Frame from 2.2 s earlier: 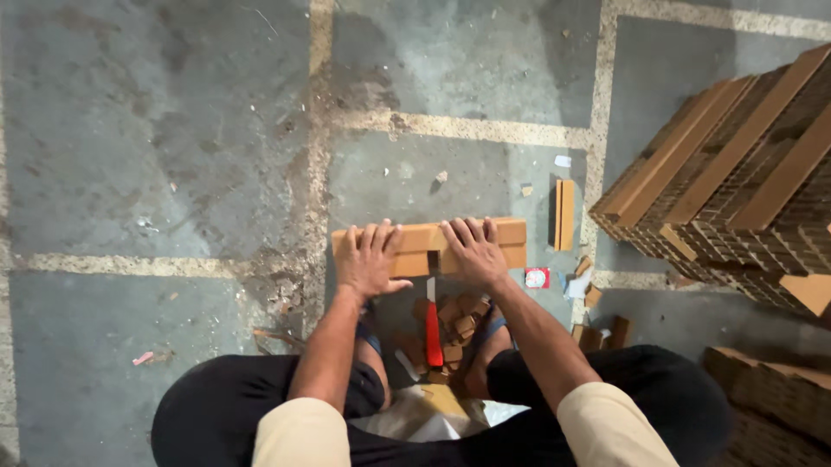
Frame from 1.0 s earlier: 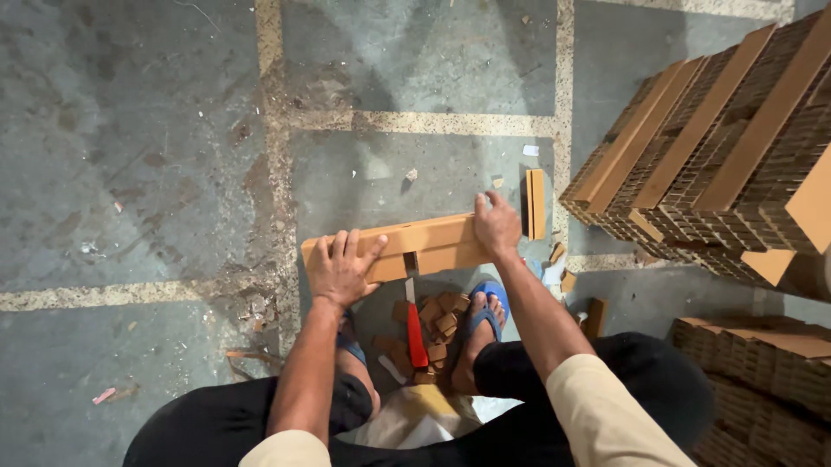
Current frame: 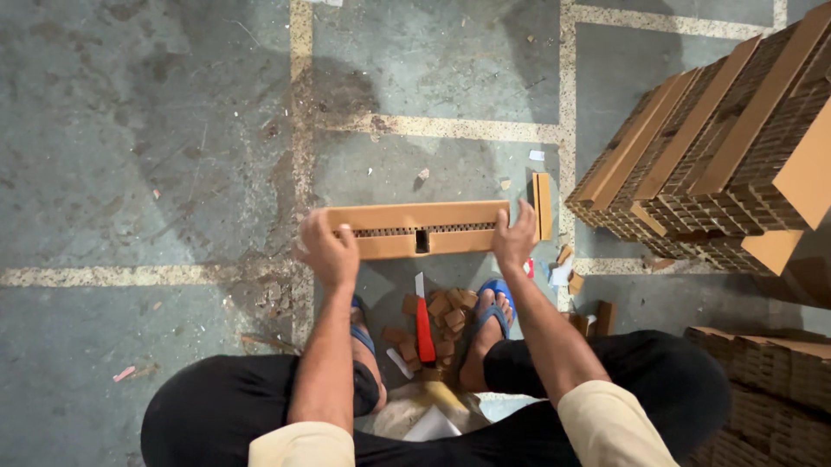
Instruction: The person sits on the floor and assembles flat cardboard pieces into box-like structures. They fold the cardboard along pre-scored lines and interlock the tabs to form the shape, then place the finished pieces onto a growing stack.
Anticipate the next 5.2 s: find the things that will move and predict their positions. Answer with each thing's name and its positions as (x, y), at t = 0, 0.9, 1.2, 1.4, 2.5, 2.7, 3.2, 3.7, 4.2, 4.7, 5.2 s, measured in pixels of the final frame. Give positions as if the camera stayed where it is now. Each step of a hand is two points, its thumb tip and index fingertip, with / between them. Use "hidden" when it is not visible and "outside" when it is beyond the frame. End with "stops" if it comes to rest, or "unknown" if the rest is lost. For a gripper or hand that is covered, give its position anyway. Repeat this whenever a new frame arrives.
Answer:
notched honeycomb cardboard block: (418, 230) (417, 230) (415, 234) (415, 232) (415, 233) (417, 238) (412, 237) (420, 228) (422, 247) (419, 229) (417, 231)
left hand: (347, 228)/(329, 212) (407, 210)/(386, 201) (355, 213)/(340, 206) (353, 215)/(341, 211) (353, 218)/(339, 207) (354, 221)/(340, 210) (415, 215)/(404, 206) (365, 212)/(352, 203) (304, 224)/(311, 223) (321, 230)/(316, 236) (393, 251)/(405, 203)
right hand: (502, 211)/(515, 199) (428, 211)/(438, 190) (465, 210)/(476, 192) (462, 210)/(474, 192) (467, 213)/(480, 193) (466, 216)/(477, 196) (420, 212)/(426, 205) (470, 209)/(480, 193) (525, 204)/(505, 212) (511, 217)/(507, 227) (436, 259)/(439, 203)

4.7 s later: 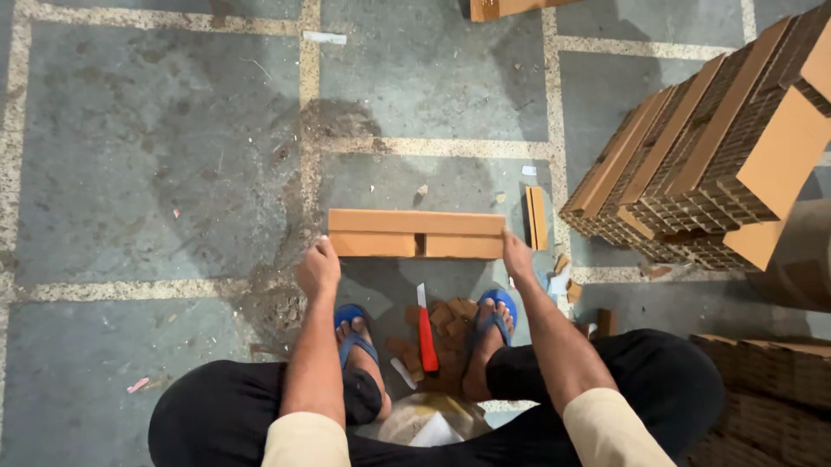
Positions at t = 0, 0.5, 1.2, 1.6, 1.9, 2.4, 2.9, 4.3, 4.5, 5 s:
notched honeycomb cardboard block: (417, 235) (414, 236) (415, 247) (415, 239) (413, 246) (413, 247) (412, 248) (396, 259) (397, 258) (402, 250)
left hand: (324, 236)/(320, 243) (392, 256)/(403, 209) (393, 265)/(409, 230) (388, 267)/(408, 230) (389, 265)/(408, 231) (398, 272)/(402, 227) (416, 217)/(396, 217) (391, 253)/(368, 226) (394, 286)/(387, 229) (378, 273)/(398, 237)
right hand: (505, 223)/(502, 233) (433, 263)/(435, 210) (434, 244)/(440, 208) (478, 206)/(485, 197) (433, 250)/(443, 208) (434, 258)/(426, 222) (432, 260)/(417, 227) (405, 279)/(391, 240) (406, 285)/(394, 239) (416, 269)/(413, 230)

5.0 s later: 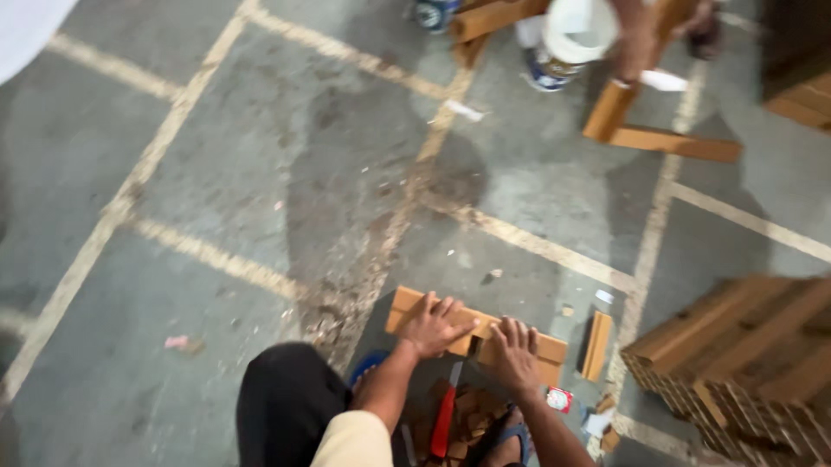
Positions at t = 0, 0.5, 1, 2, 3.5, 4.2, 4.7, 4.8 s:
left hand: (444, 347)/(477, 322) (444, 353)/(480, 323) (445, 344)/(479, 318) (454, 336)/(490, 316) (417, 275)/(396, 279) (403, 273)/(394, 280) (395, 286)/(392, 297) (397, 286)/(392, 297)
right hand: (483, 359)/(495, 321) (490, 299)/(501, 297) (500, 310)/(506, 307) (515, 356)/(515, 319) (515, 355)/(513, 322) (522, 336)/(538, 308) (570, 338)/(569, 339) (556, 338)/(565, 340)

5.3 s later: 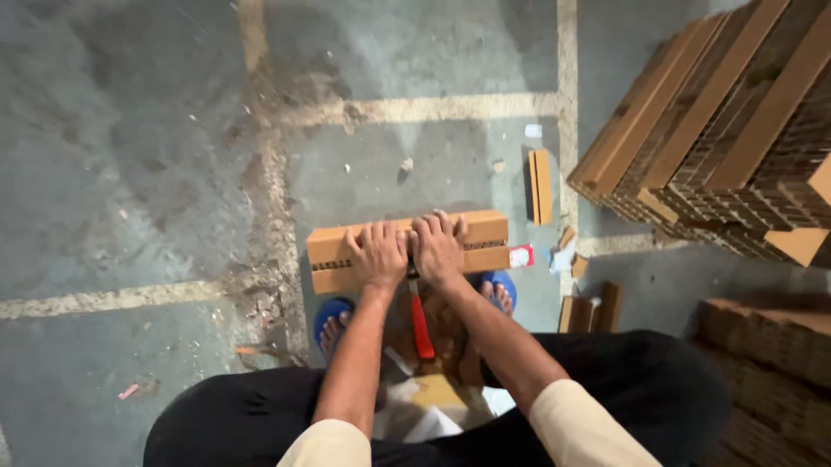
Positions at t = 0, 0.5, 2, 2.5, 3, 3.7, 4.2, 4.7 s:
notched honeycomb cardboard block: (409, 252) (415, 268) (408, 269) (406, 266) (411, 261) (418, 277) (426, 274) (413, 267)
left hand: (405, 243)/(395, 235) (400, 243)/(380, 236) (374, 248)/(357, 239) (332, 255)/(322, 252) (410, 252)/(400, 236) (314, 285)/(319, 282) (346, 259)/(326, 247) (404, 233)/(394, 225)
right hand: (411, 242)/(415, 229) (423, 249)/(429, 225) (431, 251)/(438, 226) (455, 244)/(466, 224) (415, 248)/(423, 227) (519, 238)/(520, 248) (511, 235)/(530, 219) (412, 229)/(420, 209)

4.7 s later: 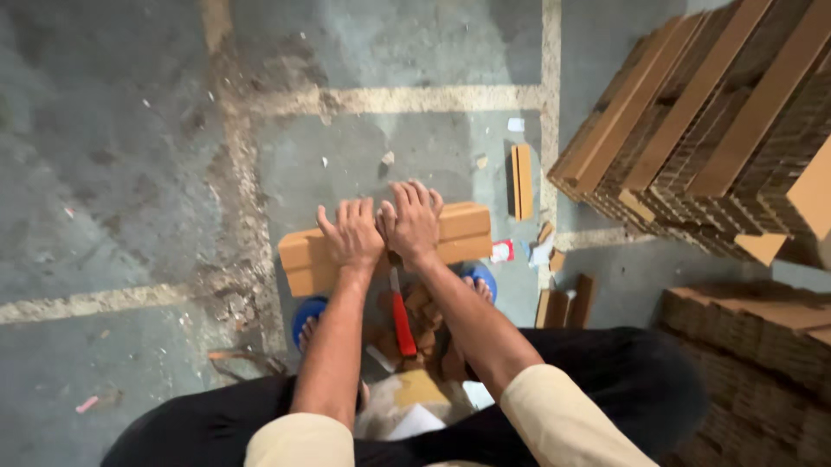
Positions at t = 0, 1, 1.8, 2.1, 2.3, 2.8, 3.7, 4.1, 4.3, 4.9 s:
left hand: (378, 213)/(369, 205) (326, 220)/(298, 204) (397, 263)/(373, 225) (391, 229)/(377, 190) (480, 297)/(473, 242) (445, 274)/(459, 230) (559, 360)/(557, 292) (463, 265)/(459, 205) (491, 282)/(473, 215) (375, 228)/(351, 199)
right hand: (387, 209)/(396, 188) (449, 198)/(467, 178) (451, 247)/(468, 219) (402, 268)/(389, 244) (488, 225)/(464, 189) (498, 276)/(482, 209) (585, 233)/(544, 184) (438, 277)/(450, 228) (471, 222)/(456, 205) (429, 146)/(444, 113)

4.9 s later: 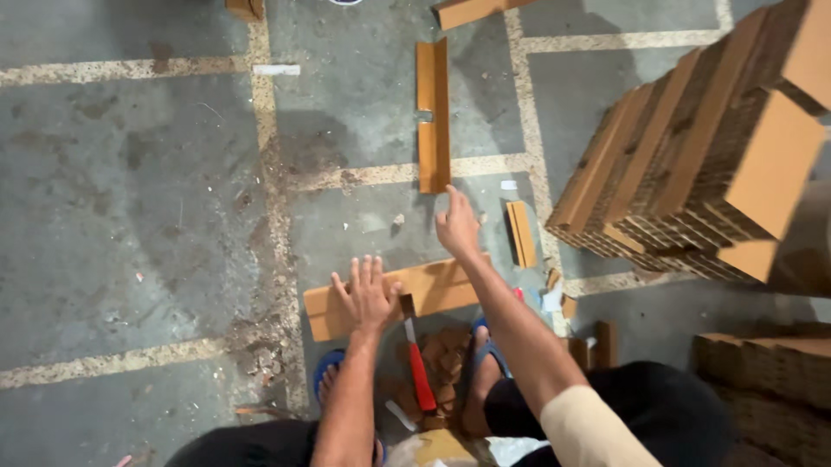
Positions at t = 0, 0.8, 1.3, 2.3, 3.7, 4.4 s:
notched cardboard angle strip: (432, 117) (408, 79) (385, 301) outside hidden hidden
left hand: (397, 282)/(375, 257) (404, 281)/(382, 260) (385, 264)/(376, 242) (428, 311)/(417, 300) (437, 317)/(423, 299) (475, 362)/(471, 331)
right hand: (440, 210)/(451, 183) (428, 169)/(465, 155) (417, 258)/(411, 248) (425, 347)/(419, 315) (423, 353)/(425, 337) (482, 309)/(490, 257)

